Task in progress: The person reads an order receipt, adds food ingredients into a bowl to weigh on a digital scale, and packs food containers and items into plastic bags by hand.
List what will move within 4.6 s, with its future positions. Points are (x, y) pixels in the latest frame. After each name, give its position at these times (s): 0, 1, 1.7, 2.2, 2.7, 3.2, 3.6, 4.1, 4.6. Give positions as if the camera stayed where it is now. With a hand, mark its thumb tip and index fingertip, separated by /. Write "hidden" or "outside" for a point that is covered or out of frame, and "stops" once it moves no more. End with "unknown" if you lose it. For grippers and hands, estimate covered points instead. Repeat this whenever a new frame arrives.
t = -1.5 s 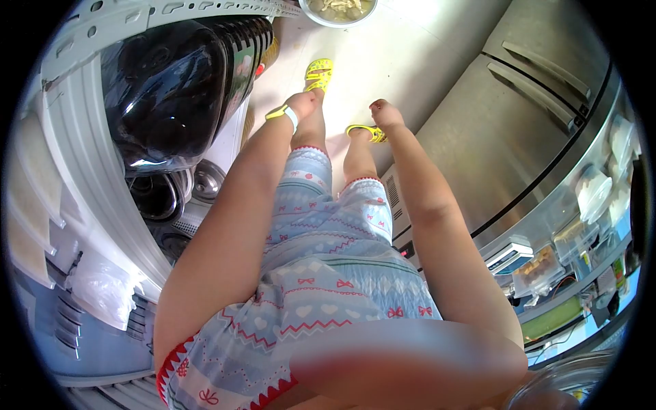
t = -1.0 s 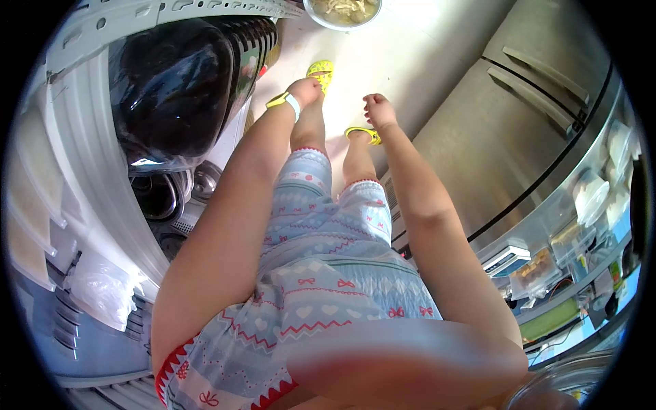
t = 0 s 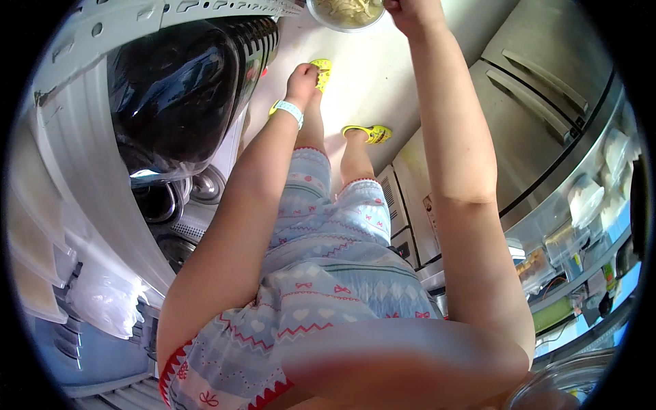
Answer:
white plastic bowl of soup: (346, 9) (348, 13) (436, 105) (521, 255) (532, 260) (536, 246) stops
clear round plastic lid: hidden hidden (472, 282) (472, 282) (472, 282) (472, 282) (469, 278) (536, 248) (533, 238)
left hand: (315, 67)/(318, 68) (308, 2)/outside (410, 87)/(408, 80) (529, 256)/(528, 248) (543, 261)/(542, 253) (549, 242)/(548, 237) (553, 234)/(551, 229) (559, 256)/(560, 248) (555, 241)/(556, 235)
right hand: outside (383, 12)/(388, 10) (460, 138)/(459, 132) (513, 276)/(512, 269) (523, 275)/(523, 270) (522, 266)/(523, 261) (467, 282)/(466, 282) (519, 289)/(518, 282) (522, 261)/(520, 258)

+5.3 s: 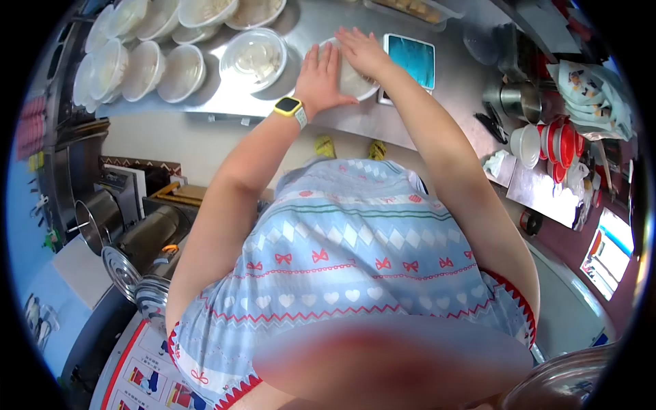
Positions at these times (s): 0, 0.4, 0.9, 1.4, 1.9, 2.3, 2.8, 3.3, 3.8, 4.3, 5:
white plastic bowl of soup: (346, 72) (346, 72) (347, 75) (327, 76) (343, 81) (352, 82) (353, 74) (353, 74) (352, 76) (352, 77) (370, 76)
clear round plastic lid: (346, 70) (346, 70) (345, 75) (325, 76) (340, 80) (349, 81) (352, 73) (352, 73) (352, 76) (351, 76) (370, 75)
left hand: (355, 99)/(334, 48) (334, 42)/(330, 34) (331, 40)/(334, 42) (321, 44)/(322, 49) (329, 53)/(331, 58) (325, 64)/(326, 69) (320, 57)/(322, 60) (323, 55)/(324, 56) (323, 57)/(325, 62) (320, 83)/(319, 82) (354, 100)/(349, 97)
right hand: (344, 49)/(341, 33) (366, 44)/(362, 42) (346, 42)/(345, 42) (322, 47)/(325, 49) (347, 49)/(348, 46) (376, 66)/(376, 58) (386, 81)/(385, 79) (329, 44)/(325, 41) (328, 54)/(327, 57) (384, 71)/(381, 70) (377, 104)/(373, 104)

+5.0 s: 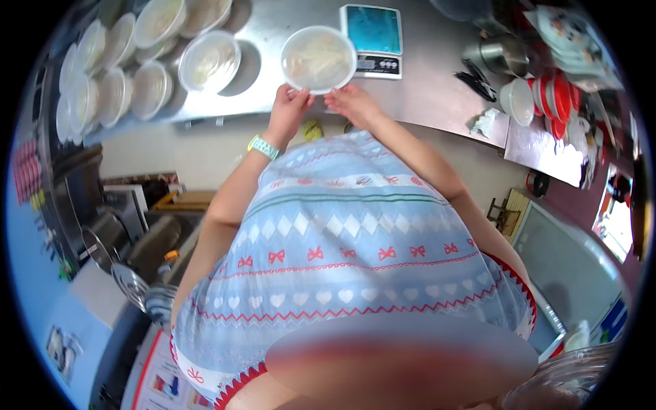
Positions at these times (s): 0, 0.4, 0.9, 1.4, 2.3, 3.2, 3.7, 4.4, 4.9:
white plastic bowl of soup: (319, 60) (315, 51) (309, 49) stops
clear round plastic lid: (319, 59) (315, 50) (309, 48) stops
white plastic bag with red print: hidden hidden hidden hidden (600, 84) (501, 109) (466, 92) (444, 93) (443, 87)
left hand: (305, 91)/(302, 87) (313, 83)/(317, 88) unknown
right hand: (332, 89)/(330, 89) (329, 79)/(326, 78) (496, 74)/(488, 70) (548, 55)/(544, 46) (601, 89)/(597, 84) (508, 92)/(501, 83) (474, 86)/(470, 87) (454, 95)/(447, 86) (455, 96)/(449, 68)

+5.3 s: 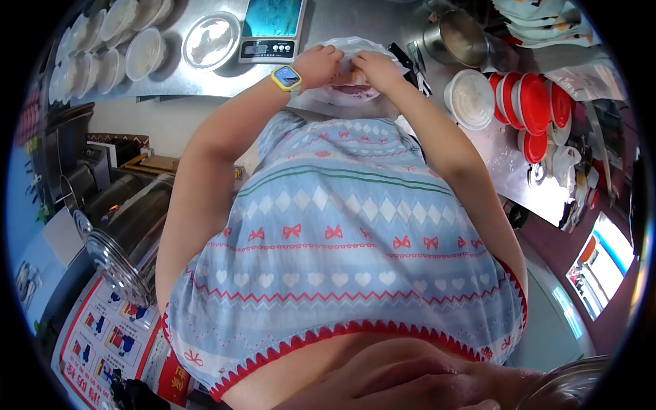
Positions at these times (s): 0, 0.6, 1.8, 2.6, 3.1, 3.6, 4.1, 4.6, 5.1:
white plastic bowl of soup: (212, 41) (212, 41) (207, 42) (339, 67) (337, 70) (326, 74) (316, 62) stops
clear round plastic lid: (212, 40) (212, 40) (206, 41) (339, 66) (337, 69) (325, 73) (315, 61) stops
white plastic bag with red print: (351, 76) (347, 73) (305, 101) (305, 101) (305, 101) (305, 101) (325, 76) (331, 75) (336, 66)
left hand: (331, 77)/(333, 71) (323, 80)/(338, 55) (180, 53)/(182, 50) (292, 61)/(299, 55) (301, 67)/(302, 67) (283, 68)/(280, 67) (274, 26)/(273, 24) (267, 55)/(269, 56) (361, 75)/(373, 63)
right hand: (361, 72)/(352, 62) (362, 87)/(349, 65) (241, 24)/(244, 27) (400, 74)/(397, 75) (377, 73)/(377, 73) (373, 57)/(373, 54) (394, 42)/(390, 39) (392, 80)/(393, 72) (397, 38)/(387, 40)

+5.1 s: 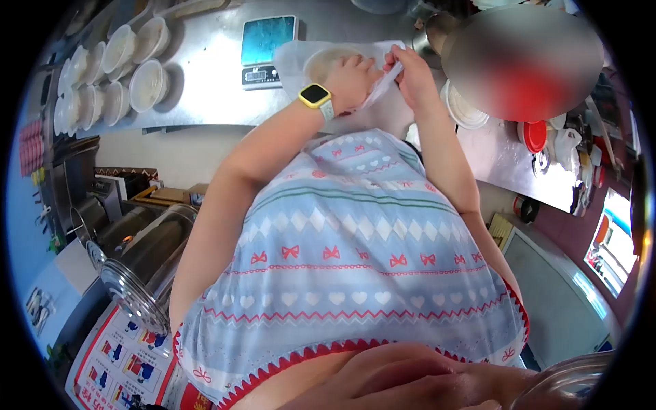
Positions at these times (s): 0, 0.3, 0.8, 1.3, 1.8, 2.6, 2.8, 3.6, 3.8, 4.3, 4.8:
white plastic bag with red print: (343, 82) (344, 70) (332, 58) stops
clear rectangular box of rice: hidden hidden hidden hidden hidden hidden hidden (217, 207) (222, 169) (308, 63) (267, 48)
left hand: (367, 87)/(376, 76) (365, 84)/(377, 75) (360, 69)/(406, 50) (145, 355)/(119, 351) (192, 374)/(186, 376) (247, 349)/(244, 352) (250, 335)/(250, 337) (226, 259)/(217, 248) (215, 195)/(197, 174) (291, 86)/(296, 66) (251, 53)/(278, 15)
right hand: (396, 49)/(388, 52) (402, 53)/(395, 53) (463, 82)/(460, 83) (427, 47)/(432, 40) (248, 127)/(246, 122) (237, 225)/(230, 225) (239, 228)/(233, 229) (213, 197)/(206, 205) (232, 170)/(221, 141) (301, 95)/(322, 40) (263, 87)/(289, 23)

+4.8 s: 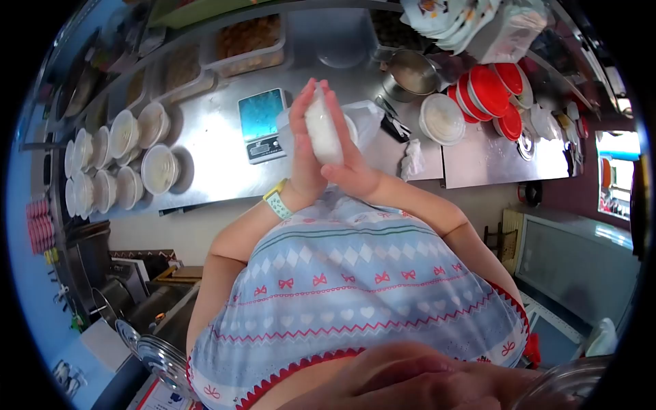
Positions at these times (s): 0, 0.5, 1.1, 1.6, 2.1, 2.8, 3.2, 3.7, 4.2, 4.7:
white plastic bag with red print: (346, 133) (328, 141) (313, 147) (310, 144) (328, 138) (336, 140) (334, 140) (319, 146) (319, 146) hidden
clear rectangular box of rice: (323, 127) (317, 117) (336, 130) (326, 129) (315, 149) (336, 138) (338, 134) (335, 134) hidden hidden
left hand: (302, 135)/(310, 87) (307, 121)/(297, 84) (296, 143)/(279, 130) (270, 135)/(270, 133) (298, 161)/(306, 143) (347, 159)/(343, 125) (351, 158)/(345, 118) (290, 171)/(287, 153) (227, 370)/(217, 370) outside
right hand: (319, 172)/(327, 95) (320, 116)/(338, 75) (334, 133)/(331, 96) (313, 155)/(297, 132) (361, 137)/(352, 130) (385, 124)/(384, 114) (375, 120)/(367, 112) (428, 107)/(419, 123) (288, 222)/(273, 202) (218, 288)/(215, 295)

